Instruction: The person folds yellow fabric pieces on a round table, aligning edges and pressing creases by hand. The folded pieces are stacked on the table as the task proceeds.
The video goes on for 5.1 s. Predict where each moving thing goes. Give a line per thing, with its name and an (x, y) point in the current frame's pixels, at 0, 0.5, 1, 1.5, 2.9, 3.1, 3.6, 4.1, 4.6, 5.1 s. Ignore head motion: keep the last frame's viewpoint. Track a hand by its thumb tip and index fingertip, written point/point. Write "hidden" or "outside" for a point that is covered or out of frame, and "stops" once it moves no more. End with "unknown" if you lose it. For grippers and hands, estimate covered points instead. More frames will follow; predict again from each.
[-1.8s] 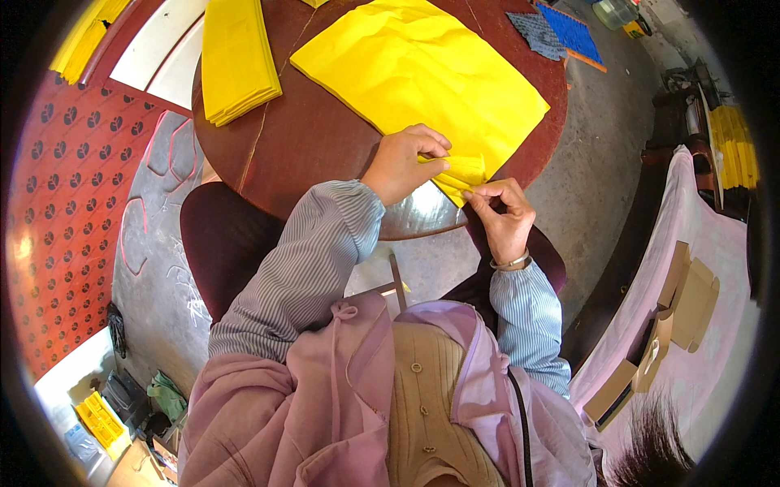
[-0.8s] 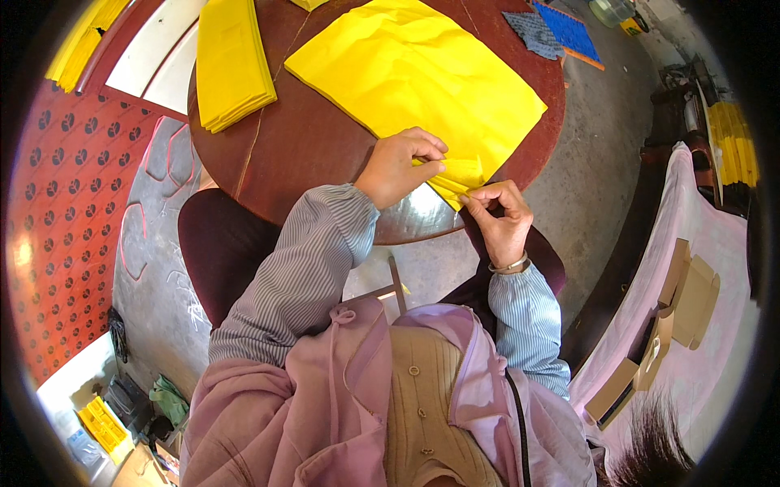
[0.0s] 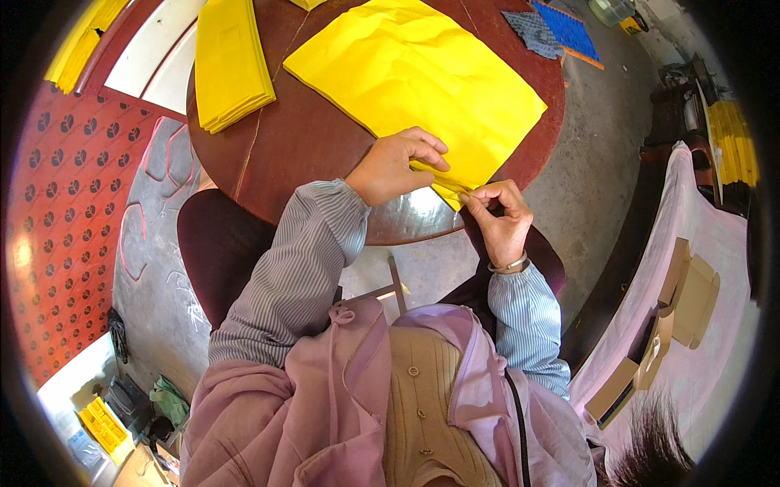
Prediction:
left hand: (429, 180)/(441, 171) (434, 185)/(444, 171) (445, 173)/(438, 163) (445, 172)/(438, 162) (440, 173)/(435, 162) (441, 171)/(436, 161) (445, 166)/(438, 159) (442, 168)/(439, 160) (443, 170)/(437, 158) (438, 177)/(442, 165)
right hand: (464, 197)/(474, 196) (465, 193)/(475, 194) (464, 202)/(474, 191) (463, 207)/(469, 197) (533, 54)/(539, 49) (535, 89)/(539, 87) (471, 208)/(471, 198) (470, 199)/(475, 192) stops

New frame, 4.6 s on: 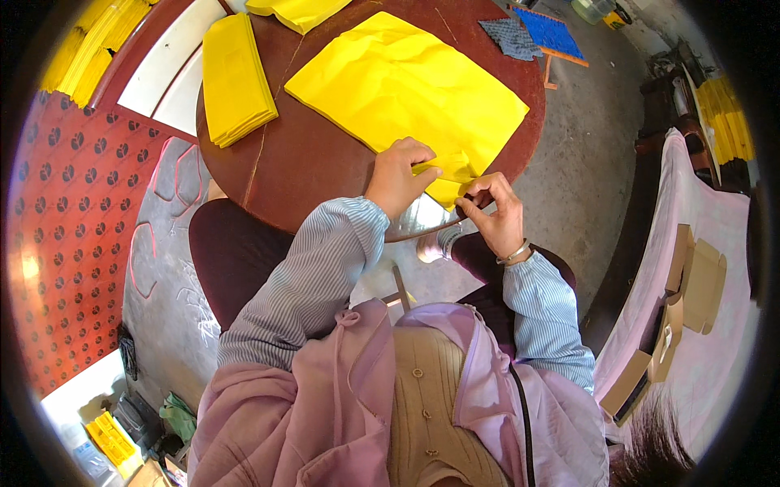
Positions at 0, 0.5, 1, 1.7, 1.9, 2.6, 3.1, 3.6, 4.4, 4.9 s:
bunch of yellow fabric sheets: (408, 101) (408, 100) (408, 101) (407, 100) (408, 100) (408, 100) (406, 94) (410, 93) (435, 116) (435, 120)
wide stack of flat yellow sheets: hidden hidden hidden hidden hidden hidden (407, 100) (410, 101) (422, 153) (422, 153)
left hand: (434, 172)/(428, 162) (429, 179)/(433, 168) (434, 174)/(429, 163) (431, 183)/(434, 171) (433, 174)/(430, 163) (428, 180)/(432, 168) (435, 176)/(432, 164) (423, 151)/(431, 138) (335, 109)/(351, 104) (341, 121)/(320, 89)
right hand: (461, 199)/(466, 189) (460, 197)/(465, 191) (460, 196)/(466, 190) (459, 195)/(466, 190) (460, 196)/(465, 187) (459, 196)/(465, 190) (454, 194)/(464, 159) (463, 190)/(447, 168) (515, 187)/(509, 180) (517, 163)/(518, 161)

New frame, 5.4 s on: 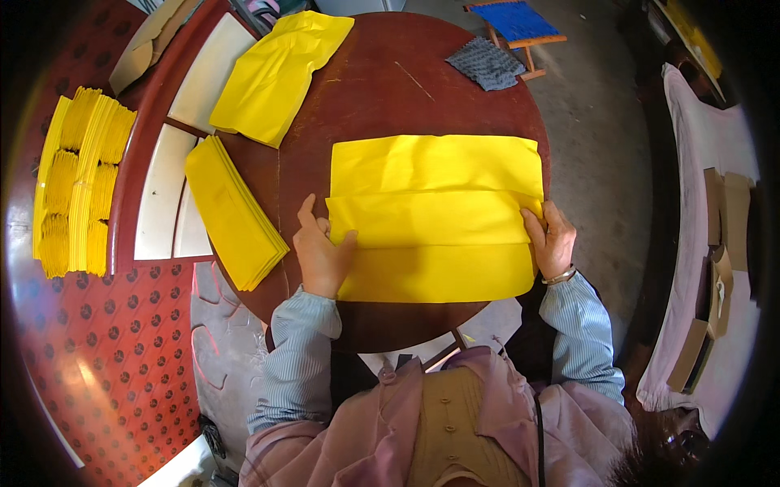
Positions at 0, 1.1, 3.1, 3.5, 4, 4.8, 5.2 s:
bunch of yellow fabric sheets: (436, 198) (440, 183) (429, 236) (431, 242) (424, 218) (433, 225) (424, 252)
left hand: (348, 236)/(313, 199) (401, 213)/(374, 174) (415, 200)/(429, 177) (403, 218)/(413, 193) (331, 188)/(336, 172) (433, 240)/(450, 201) (442, 275)/(456, 230)
right hand: (525, 212)/(532, 215) (477, 213)/(484, 176) (519, 176)/(501, 167) (497, 167)/(499, 172) (505, 170)/(512, 169) (519, 244)/(520, 212) (516, 247)/(495, 237)

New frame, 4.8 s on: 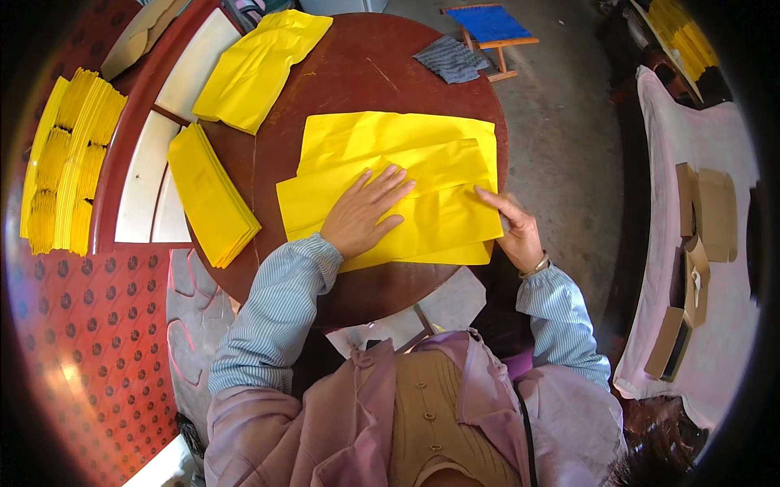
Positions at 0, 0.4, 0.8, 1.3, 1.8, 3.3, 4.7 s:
bunch of yellow fabric sheets: (396, 205) (388, 231) (388, 240) (384, 221) (383, 219) (376, 220) (392, 199)
left hand: (396, 219)/(412, 182) (405, 253)/(417, 208) (337, 296)/(347, 253) (318, 268)/(281, 231) (313, 255)/(272, 233) (313, 252)/(285, 234) (384, 207)/(353, 169)
right hand: (479, 223)/(478, 191) (477, 227)/(455, 216) (483, 241)/(462, 225) (488, 210)/(482, 199) (482, 199)/(491, 199) (482, 192)/(480, 186) (466, 188)/(462, 153)

